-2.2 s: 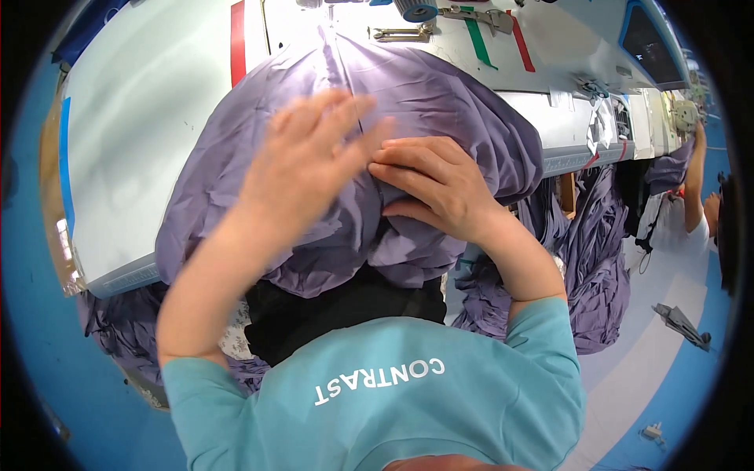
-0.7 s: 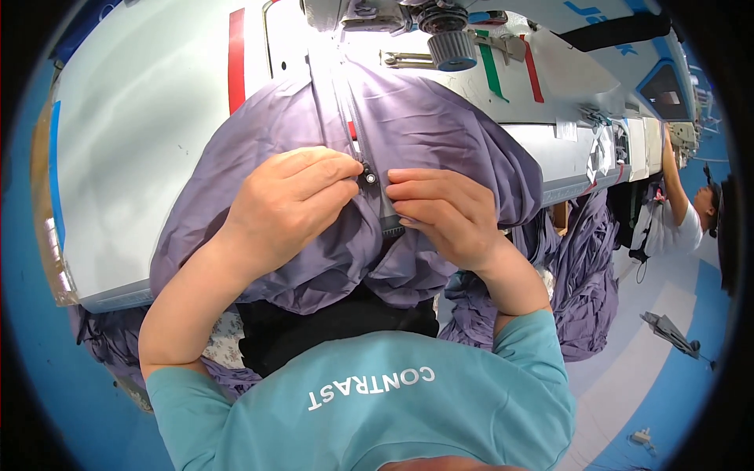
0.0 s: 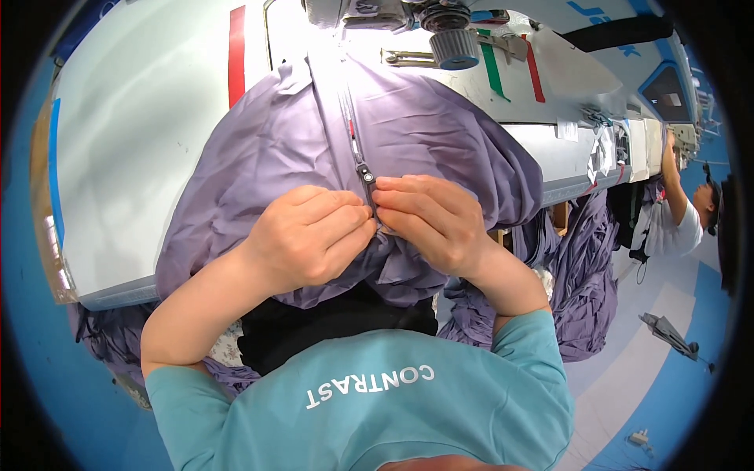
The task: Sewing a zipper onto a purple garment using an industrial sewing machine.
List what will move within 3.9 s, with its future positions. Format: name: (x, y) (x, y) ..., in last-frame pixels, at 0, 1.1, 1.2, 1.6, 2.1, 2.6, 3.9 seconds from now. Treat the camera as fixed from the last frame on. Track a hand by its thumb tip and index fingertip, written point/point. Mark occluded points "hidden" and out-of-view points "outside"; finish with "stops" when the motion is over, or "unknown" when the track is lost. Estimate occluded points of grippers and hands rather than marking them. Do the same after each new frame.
purple zippered garment: (350, 177) (346, 167) (345, 165) (344, 160) (341, 154) (343, 153) (321, 157)
left hand: (359, 227)/(363, 223) (340, 138)/(350, 87) (341, 141)/(354, 93) (330, 158)/(357, 106) (320, 137)/(349, 100) (314, 135)/(347, 107) (292, 222)/(297, 130)
right hand: (391, 228)/(388, 210) (396, 211)/(383, 196) (395, 206)/(381, 191) (396, 193)/(378, 176) (392, 174)/(374, 156) (392, 169)/(376, 152) (393, 243)/(395, 120)

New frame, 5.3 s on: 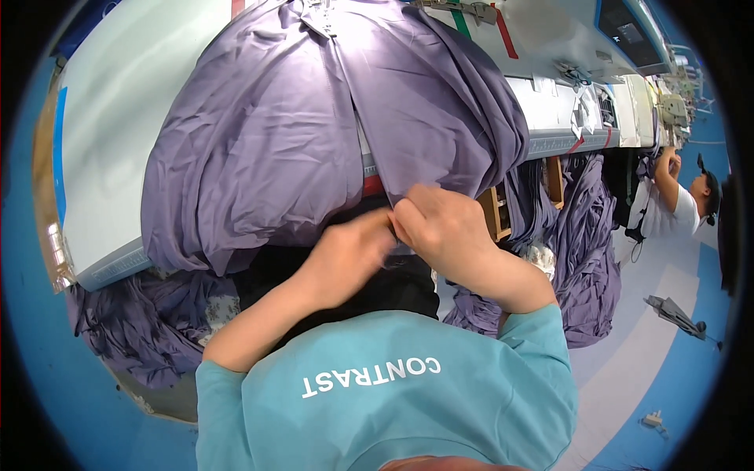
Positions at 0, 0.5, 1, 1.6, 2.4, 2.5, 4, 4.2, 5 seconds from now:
purple zippered garment: (336, 130) (336, 120) (340, 110) (333, 109) (336, 103) (336, 102) (322, 95) (316, 87) (332, 116)
left hand: (390, 236)/(389, 242) (369, 180)/(376, 163) (328, 165)/(344, 140) (350, 171)/(356, 155) (312, 89)/(329, 47) (311, 87)/(329, 45) (295, 78)/(316, 38) (327, 193)/(326, 109) (413, 213)/(397, 202)
right hand: (396, 216)/(413, 219) (389, 177)/(373, 143) (387, 160)/(384, 143) (378, 174)/(367, 155) (384, 164)/(379, 154) (384, 162)/(379, 152) (376, 106)/(366, 92) (360, 179)/(335, 90) (409, 211)/(406, 133)

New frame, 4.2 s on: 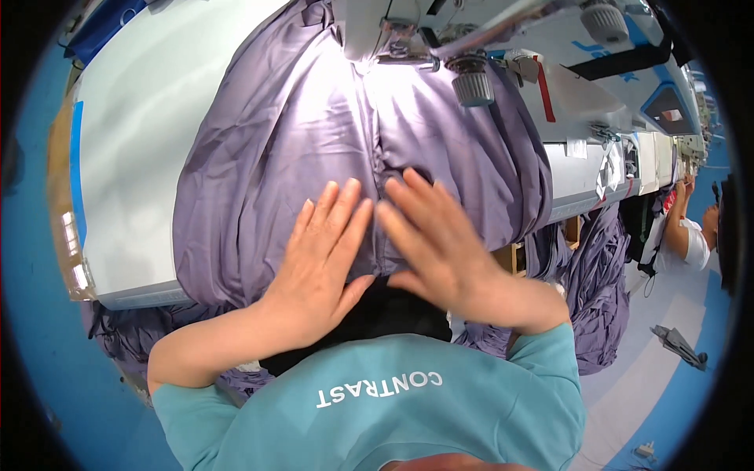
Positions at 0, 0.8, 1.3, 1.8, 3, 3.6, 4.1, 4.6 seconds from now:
purple zippered garment: (353, 153) (366, 175) (368, 180) (369, 184) (370, 172) (364, 159) (368, 159) (365, 152)
left hand: (359, 258)/(362, 176) (436, 270)/(422, 254) (432, 312)/(413, 312) (406, 270)/(429, 278) (372, 251)/(387, 239) (384, 233)/(387, 233) (385, 211)/(393, 204) (378, 193)/(388, 185)
right hand: (393, 253)/(375, 169) (435, 280)/(440, 209) (432, 265)/(446, 264) (417, 297)/(430, 296) (415, 241)/(410, 231) (417, 232)/(410, 220) (419, 209)/(412, 196) (414, 191)/(409, 179)

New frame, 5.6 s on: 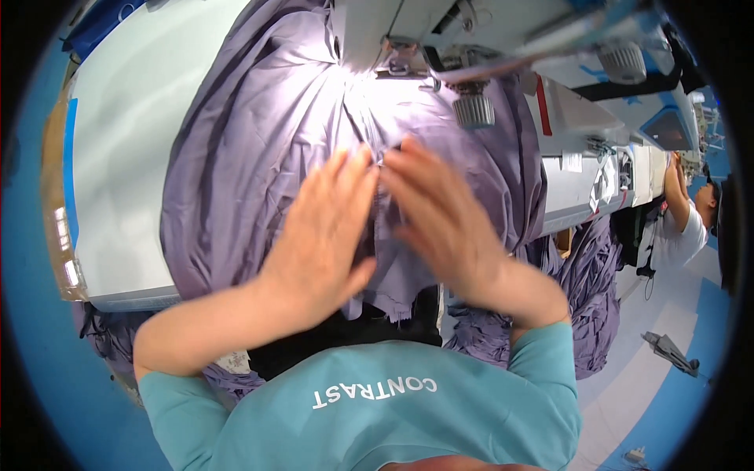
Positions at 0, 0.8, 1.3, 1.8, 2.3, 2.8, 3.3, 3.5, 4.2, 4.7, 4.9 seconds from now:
purple zippered garment: (348, 171) (357, 201) (374, 218) (379, 232) (380, 231) (375, 231) (362, 231) (363, 225) stops
left hand: (367, 247)/(384, 162) (360, 302)/(383, 287) (391, 300)/(416, 286) (402, 306)/(420, 303) (399, 314)/(412, 321) (401, 323)/(407, 319) (372, 286)/(387, 271) (365, 285)/(374, 279) (371, 279)/(382, 272) (357, 281)/(363, 280) (356, 289)/(372, 278)
right hand: (386, 234)/(370, 168) (403, 261)/(409, 227) (420, 286)/(419, 280) (425, 301)/(425, 297) (424, 308)/(431, 307) (405, 324)/(420, 318) (422, 311)/(430, 309) (409, 309)/(415, 306) (419, 307)/(427, 305) (407, 308)/(415, 307) (401, 307)/(405, 305)

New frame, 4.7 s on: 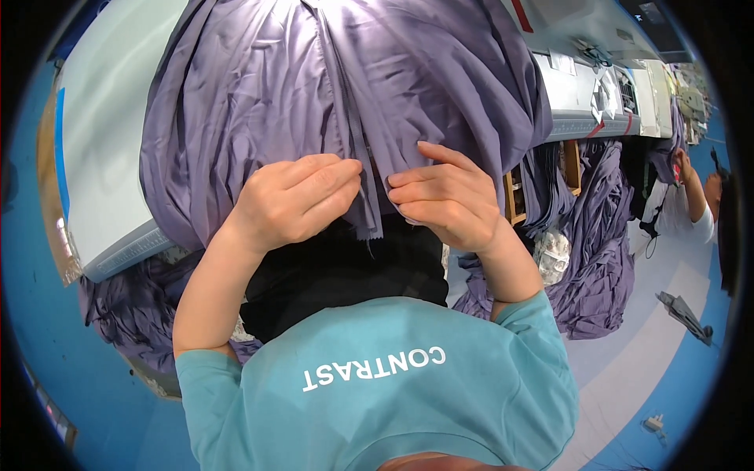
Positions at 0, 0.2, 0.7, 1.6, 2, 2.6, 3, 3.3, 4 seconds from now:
purple zippered garment: (336, 115) (338, 118) (336, 128) (333, 103) (335, 91) (324, 70) (324, 64) (316, 55) (309, 53)
left hand: (339, 187)/(345, 182) (340, 200)/(355, 179) (344, 213)/(353, 208) (372, 220)/(368, 177) (331, 117)/(338, 60) (323, 84)/(340, 37) (328, 111)/(345, 54) (320, 87)/(339, 37) (319, 108)/(343, 56)
right hand: (399, 211)/(406, 205) (392, 213)/(396, 207) (384, 219)/(384, 213) (383, 218)/(388, 215) (395, 221)/(398, 217) (395, 193)/(400, 194) (396, 182)/(402, 179) (396, 158)/(395, 151) (385, 123)/(379, 109)

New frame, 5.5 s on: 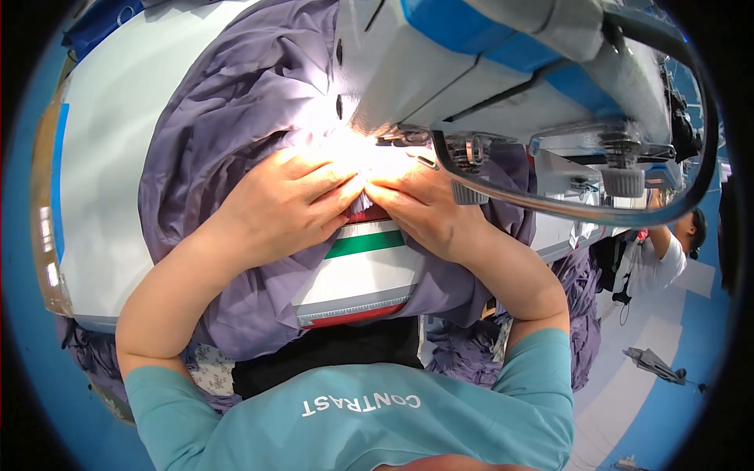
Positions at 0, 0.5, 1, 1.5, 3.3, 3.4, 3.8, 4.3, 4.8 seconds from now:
purple zippered garment: (289, 159) (282, 149) (278, 145) (276, 145) (392, 394) (402, 401) (426, 404) (330, 399) (310, 372)
left hand: (339, 217)/(356, 186) (332, 198)/(353, 168) (326, 186)/(334, 157) (322, 176)/(330, 146) (260, 409)/(252, 385) (221, 378)/(216, 367) (333, 364)/(362, 340) (92, 403)/(81, 387) (247, 398)/(255, 369)
right hand: (389, 210)/(371, 190) (392, 198)/(381, 176) (391, 181)/(380, 153) (385, 178)/(379, 157) (563, 363)/(566, 331) (578, 369)/(585, 339) (570, 388)/(579, 362) (472, 373)/(466, 346) (362, 376)/(339, 372)

